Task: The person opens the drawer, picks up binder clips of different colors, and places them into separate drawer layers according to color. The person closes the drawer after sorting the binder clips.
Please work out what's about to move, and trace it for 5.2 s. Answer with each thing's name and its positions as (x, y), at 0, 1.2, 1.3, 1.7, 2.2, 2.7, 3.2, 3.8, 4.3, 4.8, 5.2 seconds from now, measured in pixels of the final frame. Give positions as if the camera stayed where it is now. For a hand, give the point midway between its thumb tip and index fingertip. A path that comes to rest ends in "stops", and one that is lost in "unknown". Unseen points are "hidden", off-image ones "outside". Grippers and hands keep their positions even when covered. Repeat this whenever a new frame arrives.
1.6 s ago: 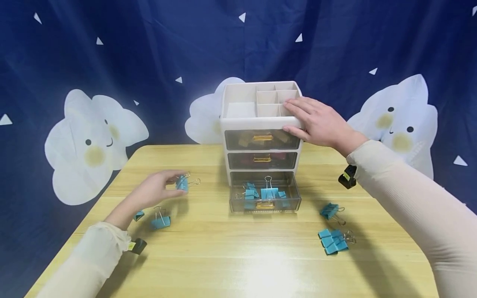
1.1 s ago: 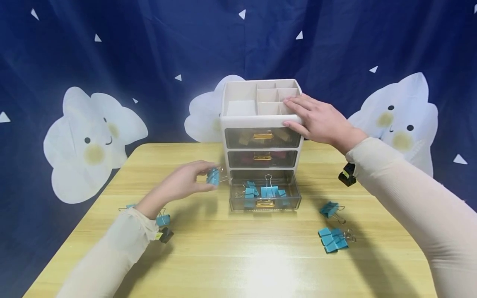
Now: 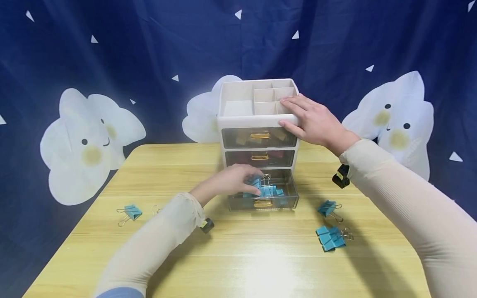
bunch of blue binder clips: (160, 221) (160, 221) (160, 221) (160, 221) (160, 221) (160, 221) (162, 221) (166, 219) (178, 208) (200, 193) (218, 181)
left hand: (261, 185) (228, 187) (220, 187) (192, 192) (169, 208) (164, 221) (165, 217) (166, 221) (178, 208) (200, 194) (218, 184)

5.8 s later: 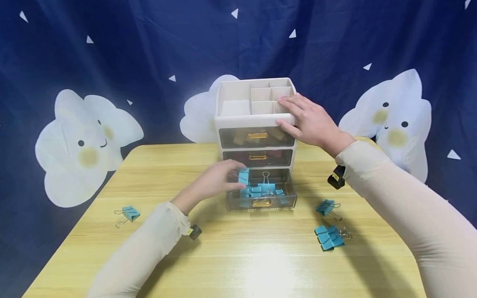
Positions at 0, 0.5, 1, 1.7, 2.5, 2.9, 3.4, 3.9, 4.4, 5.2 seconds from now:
bunch of blue binder clips: (244, 177) (254, 181) hidden hidden (257, 179) stops
bunch of blue binder clips: (130, 214) (130, 214) (130, 214) (130, 214) (130, 214) (130, 214) (130, 214) (130, 214) (131, 212) (155, 197)
left hand: (244, 178) (255, 184) (255, 185) (257, 185) (226, 184) (197, 190) (162, 198) (137, 201) (133, 212) (153, 198)

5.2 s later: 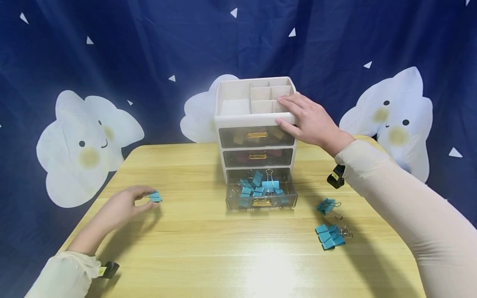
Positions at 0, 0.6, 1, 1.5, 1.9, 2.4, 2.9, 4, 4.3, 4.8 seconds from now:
bunch of blue binder clips: (154, 197) (187, 183) (212, 176) (234, 173) (252, 177) (260, 181) hidden hidden hidden hidden
left hand: (154, 198) (187, 183) (211, 178) (234, 175) (250, 179) (259, 183) (252, 179) (255, 178) (249, 172) (233, 151)

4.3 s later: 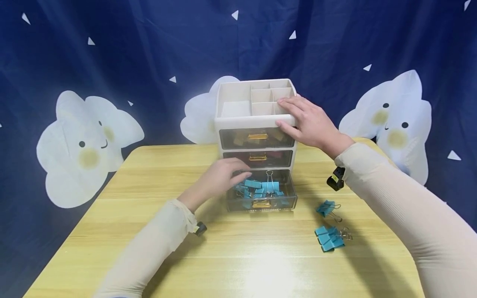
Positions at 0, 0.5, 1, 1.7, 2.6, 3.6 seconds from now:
left hand: (249, 173) (233, 152) (226, 118) (227, 108) stops

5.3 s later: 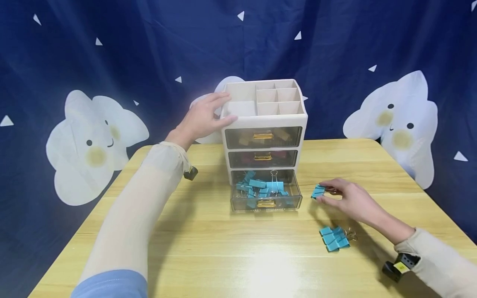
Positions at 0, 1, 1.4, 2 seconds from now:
bunch of blue binder clips: (319, 192) (281, 176) (277, 182) (281, 189)
right hand: (318, 191) (281, 177) (277, 183) unknown

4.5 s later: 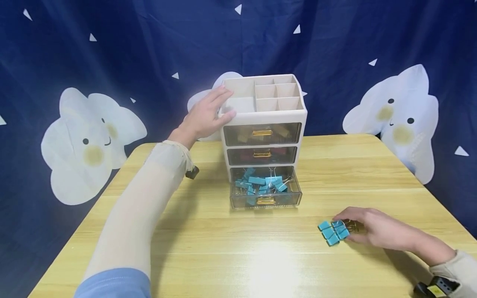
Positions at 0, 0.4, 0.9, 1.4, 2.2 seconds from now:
bunch of blue binder clips: (341, 229) (343, 217) (326, 199) (304, 187) hidden
right hand: (339, 231) (341, 218) (326, 200) (304, 187) unknown

